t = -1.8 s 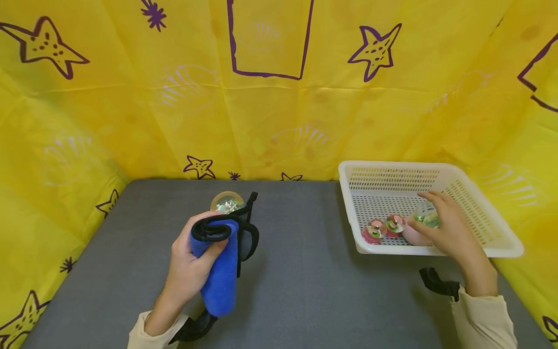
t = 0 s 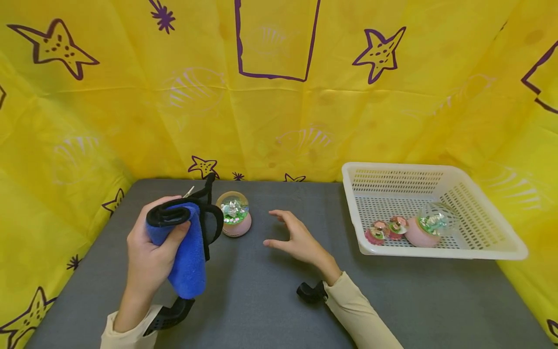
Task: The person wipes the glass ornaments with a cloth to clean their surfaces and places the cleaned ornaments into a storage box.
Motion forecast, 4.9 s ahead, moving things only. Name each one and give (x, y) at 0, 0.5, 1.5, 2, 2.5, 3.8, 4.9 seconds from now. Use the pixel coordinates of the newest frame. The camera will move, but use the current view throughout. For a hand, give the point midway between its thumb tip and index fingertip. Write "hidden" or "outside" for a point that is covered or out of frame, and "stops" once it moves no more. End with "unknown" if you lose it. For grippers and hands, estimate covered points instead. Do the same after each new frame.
blue cloth with black trim: (185, 242) (186, 242) (203, 242) (208, 243) (209, 240) (231, 248) (223, 254)
snow globe with pink base: (234, 214) (234, 214) (247, 226) (266, 237) (266, 242) (275, 231) (279, 242)
left hand: (177, 210) (178, 210) (204, 214) (210, 216) (210, 214) (239, 233) (222, 224)
right hand: (263, 229) (241, 222) (241, 238) (254, 246) (260, 253) (272, 231) (269, 242)

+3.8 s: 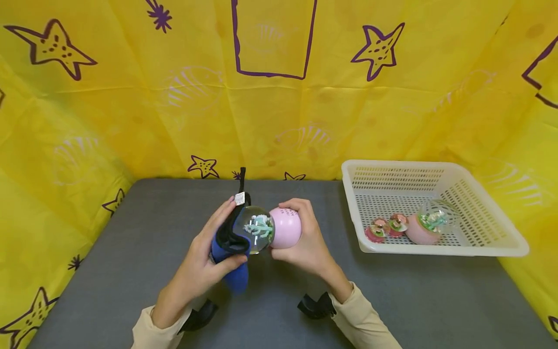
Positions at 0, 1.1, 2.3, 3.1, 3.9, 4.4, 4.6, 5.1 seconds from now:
blue cloth with black trim: (229, 247) (221, 253) (230, 251) (226, 260) (227, 256) (228, 254) (229, 253) (237, 247)
snow globe with pink base: (269, 229) (267, 243) (269, 243) (269, 247) (269, 247) (269, 241) (273, 238) (274, 234)
left hand: (237, 232) (220, 223) (239, 240) (236, 243) unknown
right hand: (271, 230) (267, 241) (271, 241) (270, 243) (273, 242) (276, 237) (277, 234) (273, 237)

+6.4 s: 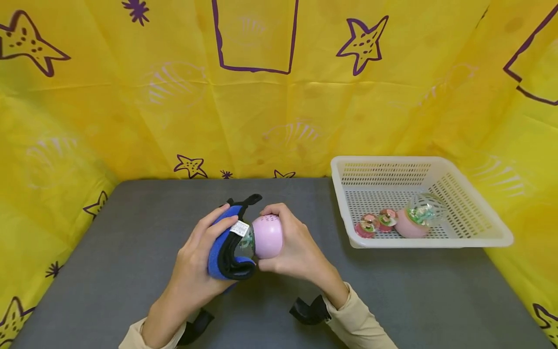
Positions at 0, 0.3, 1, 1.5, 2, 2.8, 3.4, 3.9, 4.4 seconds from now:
blue cloth with black trim: (227, 247) (226, 251) (222, 247) (229, 255) (220, 266) (211, 275) (214, 271) (216, 267) (219, 244)
snow globe with pink base: (254, 238) (254, 240) (255, 236) (255, 246) (250, 252) (247, 266) (258, 257) (261, 232) (254, 229)
left hand: (237, 243) (236, 245) (229, 246) (236, 249) (232, 245) (225, 244) unknown
right hand: (256, 240) (257, 240) (258, 237) (250, 247) (247, 251) (250, 262) (261, 251) (266, 230) (257, 235)

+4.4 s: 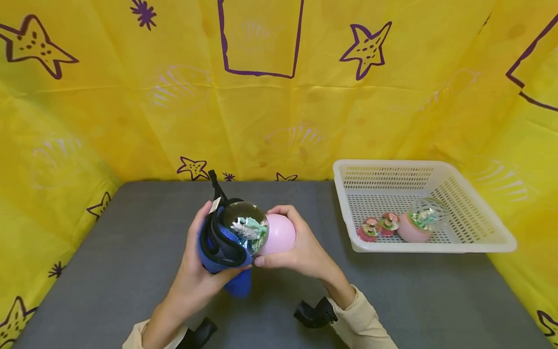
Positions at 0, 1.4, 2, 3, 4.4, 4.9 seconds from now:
blue cloth with black trim: (222, 245) (224, 256) (233, 264) (215, 263) (214, 267) (220, 261)
snow globe with pink base: (257, 231) (269, 234) (265, 245) (264, 254) (260, 246) (261, 245)
left hand: (225, 234) (230, 241) (242, 245) (227, 237) (226, 235) (233, 242)
right hand: (260, 237) (260, 231) (258, 242) (261, 250) (262, 238) (259, 240)

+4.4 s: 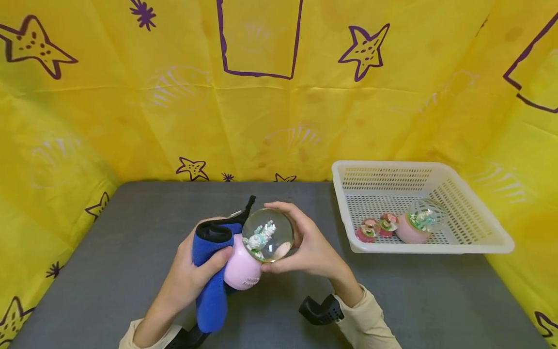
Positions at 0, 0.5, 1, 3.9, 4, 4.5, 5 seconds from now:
blue cloth with black trim: (213, 268) (219, 261) (223, 268) hidden (228, 278) (216, 255) (223, 251)
snow globe with pink base: (259, 247) (260, 246) (263, 254) (261, 232) (264, 228) (290, 205) (267, 224)
left hand: (225, 236) (232, 242) (237, 250) unknown
right hand: (261, 239) (258, 240) (259, 251) (278, 239) (280, 236) (303, 219) (280, 232)

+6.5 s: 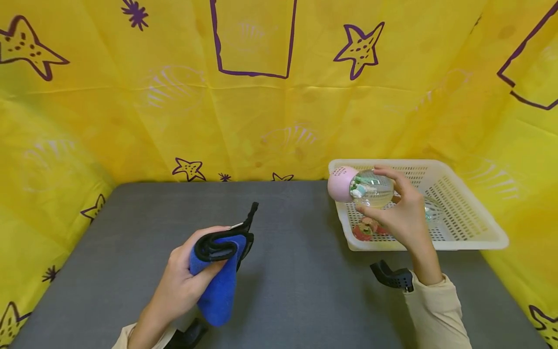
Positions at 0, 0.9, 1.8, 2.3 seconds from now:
blue cloth with black trim: (221, 269) (221, 270) (218, 267) (233, 270)
snow globe with pink base: (360, 186) (363, 194) (359, 198) (359, 199)
left hand: (223, 247) (227, 249) (227, 246) (241, 258)

